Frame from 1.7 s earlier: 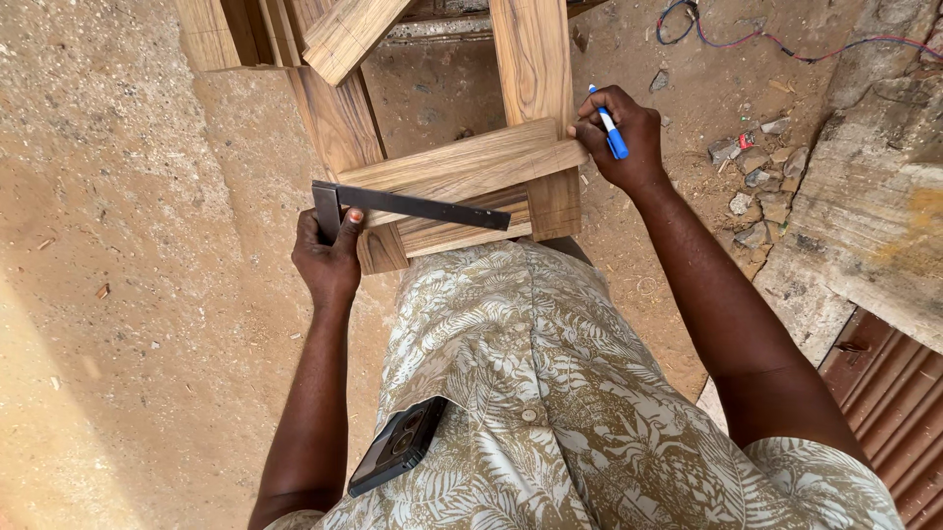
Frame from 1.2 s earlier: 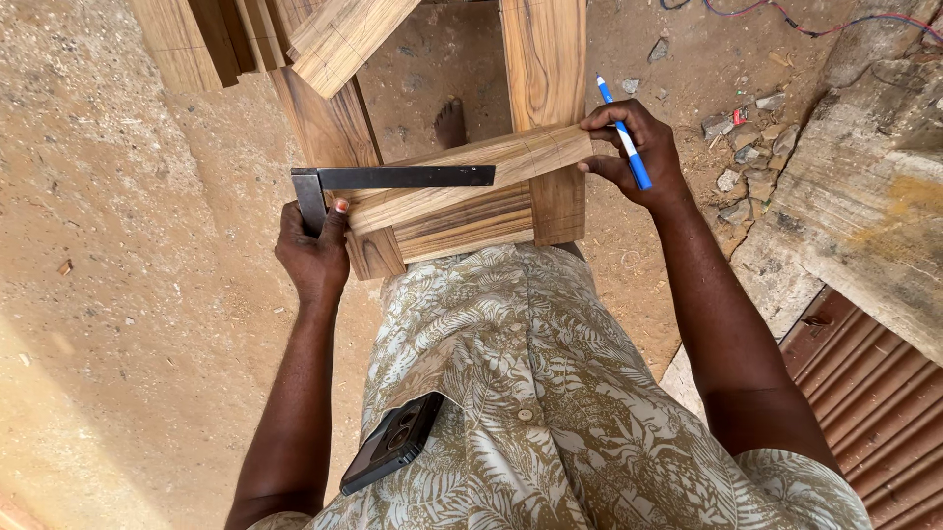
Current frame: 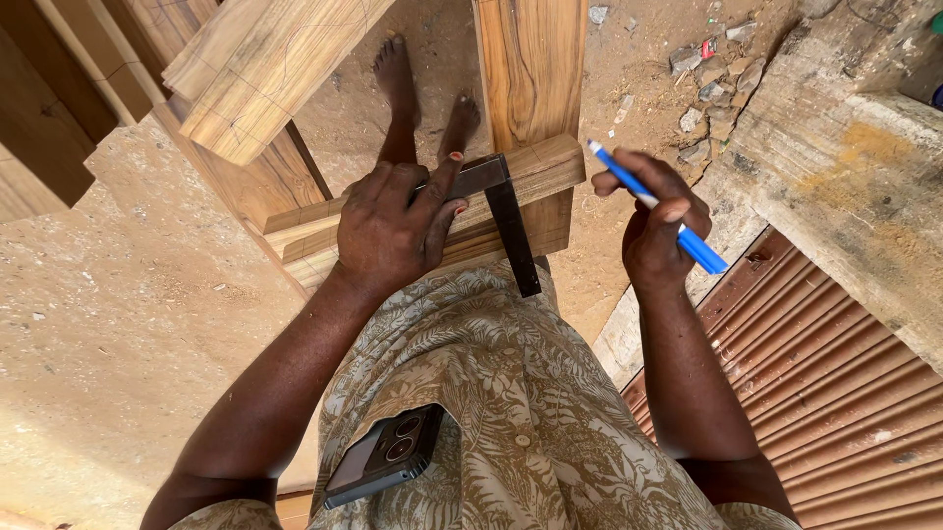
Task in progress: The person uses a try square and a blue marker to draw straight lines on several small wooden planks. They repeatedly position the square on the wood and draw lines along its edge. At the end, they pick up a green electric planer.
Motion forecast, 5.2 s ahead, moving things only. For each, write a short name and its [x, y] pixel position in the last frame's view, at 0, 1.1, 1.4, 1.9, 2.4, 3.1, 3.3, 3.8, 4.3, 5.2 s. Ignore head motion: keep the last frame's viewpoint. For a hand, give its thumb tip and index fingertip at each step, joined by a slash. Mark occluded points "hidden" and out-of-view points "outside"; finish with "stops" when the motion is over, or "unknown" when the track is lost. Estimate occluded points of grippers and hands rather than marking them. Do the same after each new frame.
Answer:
metal try square: [501, 199] [502, 193] [502, 192] [506, 191] [528, 179] [530, 182] [530, 182] [527, 178] [528, 176] [528, 192]
blue and white marker: [659, 209] [566, 235] [565, 260] [576, 228] [575, 226] [601, 218] [600, 219] [583, 226] [582, 231] [601, 238]
small wooden plank: [439, 209] [451, 188] [453, 185] [463, 185] [465, 181] [466, 181] [467, 181] [469, 178] [474, 178] [501, 246]
left hand: [461, 204]/[452, 157] [465, 197]/[454, 152] [464, 197]/[453, 152] [466, 192]/[456, 150] [488, 187]/[484, 136] [489, 190]/[485, 141] [489, 189]/[485, 139] [490, 184]/[483, 139] [490, 182]/[482, 137] [490, 190]/[485, 142]
right hand: [664, 196]/[626, 157] [536, 214]/[537, 190] [538, 239]/[537, 220] [551, 212]/[554, 185] [554, 208]/[557, 181] [573, 194]/[564, 165] [574, 194]/[564, 167] [556, 201]/[557, 173] [558, 206]/[557, 180] [576, 198]/[581, 189]

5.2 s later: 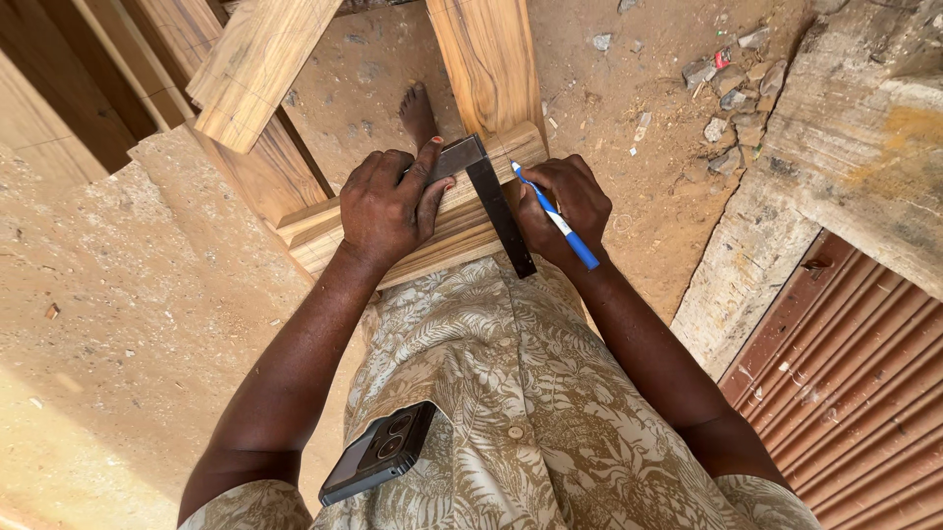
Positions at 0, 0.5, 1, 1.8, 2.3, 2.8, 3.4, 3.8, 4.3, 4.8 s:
metal try square: [485, 181] [400, 206] [208, 260] [165, 298] [172, 243] [306, 239] [405, 153] [419, 177] [442, 164] [447, 148]
blue and white marker: [556, 216] [590, 205] [542, 125] outside outside [611, 106] [559, 180] [546, 165] [573, 201] [532, 192]
small wooden plank: [420, 199] [434, 178] [400, 175] [362, 99] outside [184, 31] stops
small wooden plank: [312, 215] [312, 215] [312, 215] [312, 215] [312, 215] [312, 215] [360, 172] [365, 184] [343, 186] [348, 170]
left hand: [452, 182]/[438, 137] [348, 216]/[328, 192] [261, 235]/[284, 225] [218, 254]/[260, 246] [224, 197]/[234, 133] [290, 232]/[281, 225] [348, 148]/[334, 113] [364, 171]/[359, 129] [404, 164]/[395, 115] [413, 155]/[402, 109]
right hand: [528, 182]/[528, 171] [557, 172]/[560, 161] [514, 113]/[519, 96] [520, 6]/outside outside [553, 91]/[559, 78] [527, 173]/[527, 143] [506, 141]/[509, 107] [540, 171]/[527, 161] [494, 166]/[498, 155]

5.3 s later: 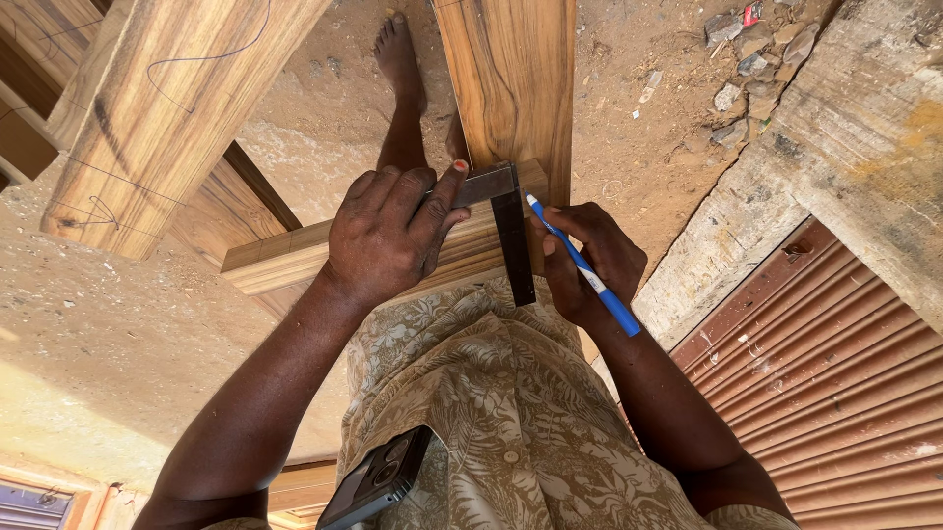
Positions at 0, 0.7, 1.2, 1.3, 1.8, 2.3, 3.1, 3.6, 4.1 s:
metal try square: [508, 211] [509, 207] [484, 217] [485, 215] [483, 214] [478, 207] [476, 203] [479, 205] [468, 229]
blue and white marker: [582, 265] [580, 294] [554, 268] [555, 265] [563, 271] [553, 260] [543, 256] [557, 291] [572, 220]
small wooden plank: [390, 233] [398, 232] [399, 232] [399, 231] [393, 224] [382, 214] [382, 210] [385, 214] [383, 298]
left hand: [466, 214]/[460, 164] [468, 211]/[459, 161] [440, 218]/[430, 172] [439, 219]/[429, 172] [441, 215]/[426, 172] [438, 209]/[426, 168] [438, 208]/[424, 163] [437, 206]/[424, 162] [418, 230]/[394, 185]
right hand: [549, 232]/[550, 210] [549, 259]/[547, 246] [536, 240]/[532, 218] [538, 238]/[532, 216] [530, 247]/[542, 206] [525, 227]/[524, 201] [515, 222]/[512, 195] [528, 258]/[520, 240] [540, 198]/[548, 177]

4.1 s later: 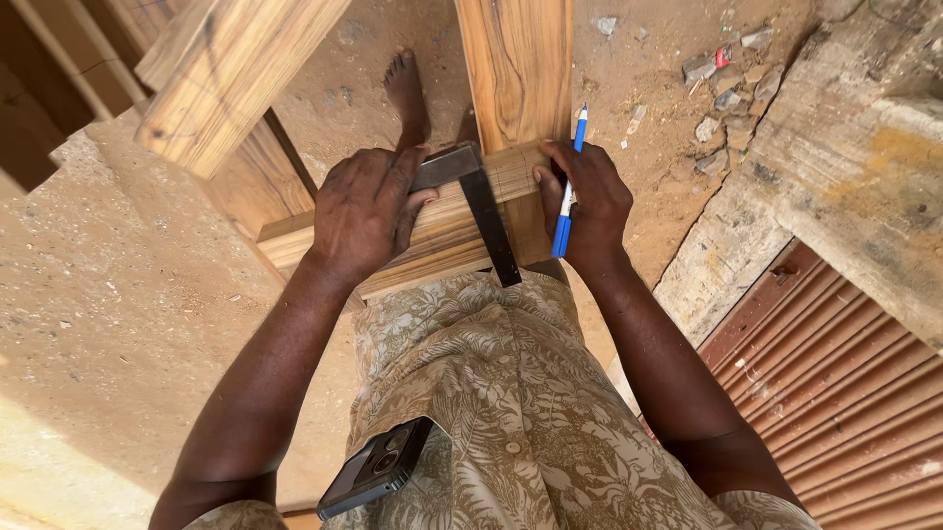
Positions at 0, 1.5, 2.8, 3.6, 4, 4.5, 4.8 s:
metal try square: [479, 191] [451, 193] [494, 158] [495, 161] [473, 164] stops
blue and white marker: [570, 183] [613, 210] [569, 171] [532, 177] [533, 163] stops
small wooden plank: [413, 206] [437, 200] [409, 185] [407, 190] [407, 178] stops
left hand: [434, 193]/[417, 147] [392, 195]/[369, 157] [450, 143]/[442, 106] [446, 145]/[444, 109] [425, 150]/[416, 116] stops
right hand: [543, 165]/[549, 141] [589, 198]/[602, 203] [541, 161]/[538, 147] [535, 168]/[518, 142] [537, 162]/[523, 137] stops

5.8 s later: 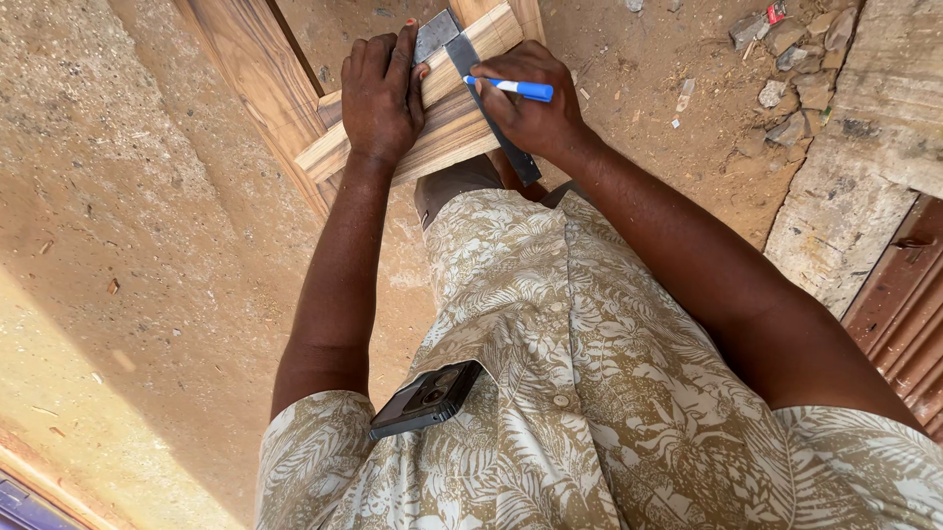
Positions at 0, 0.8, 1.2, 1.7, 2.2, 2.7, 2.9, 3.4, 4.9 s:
metal try square: [466, 62] [472, 69] [468, 59] [682, 60] [728, 96] [637, 50] [568, 40] [467, 68] [467, 89]
blue and white marker: [510, 85] [562, 107] [564, 73] [691, 124] [725, 151] [659, 107] [600, 94] [550, 130] [596, 118]
small wooden plank: [408, 94] [407, 93] [406, 81] [410, 81] [390, 75] [404, 105] [395, 105] [404, 99] [389, 99]
left hand: [424, 64]/[409, 23] [421, 61]/[406, 22] [416, 45]/[405, 6] [494, 48]/outside [345, 111]/[304, 70] [346, 149]/[321, 156] [338, 149]/[291, 150] [400, 64]/[387, 30] [427, 69]/[415, 29]
right hand: [483, 84]/[476, 68] [535, 95]/[530, 73] [532, 88]/[540, 39] [665, 137]/[691, 87] [697, 156]/[718, 126] [628, 128]/[643, 76] [577, 116]/[587, 56] [522, 146]/[530, 95] [576, 93]/[559, 80]

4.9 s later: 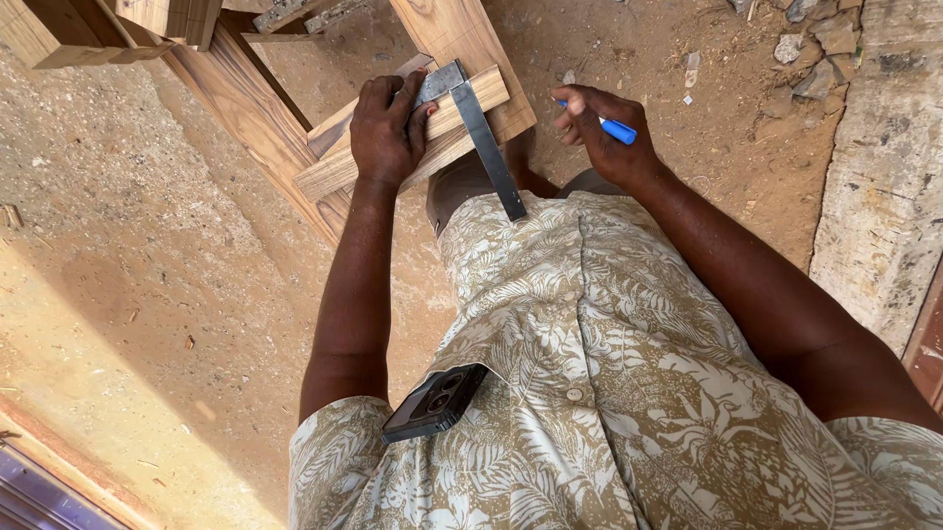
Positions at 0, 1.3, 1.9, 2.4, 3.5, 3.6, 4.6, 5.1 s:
metal try square: [473, 115] [470, 114] [465, 98] [457, 106] stops
blue and white marker: [598, 122] [497, 90] [501, 69] [499, 71] [524, 56] [517, 54] [519, 115] [503, 65]
left hand: [435, 104]/[420, 70] [434, 101]/[418, 68] [414, 98]/[395, 73] [420, 105]/[394, 81] stops
right hand: [575, 102]/[558, 93] [510, 93]/[480, 77] [500, 63]/[479, 44] [496, 63]/[478, 43] [488, 52]/[485, 51] [485, 57]/[477, 55] [506, 122]/[488, 110] [487, 68]/[473, 47]

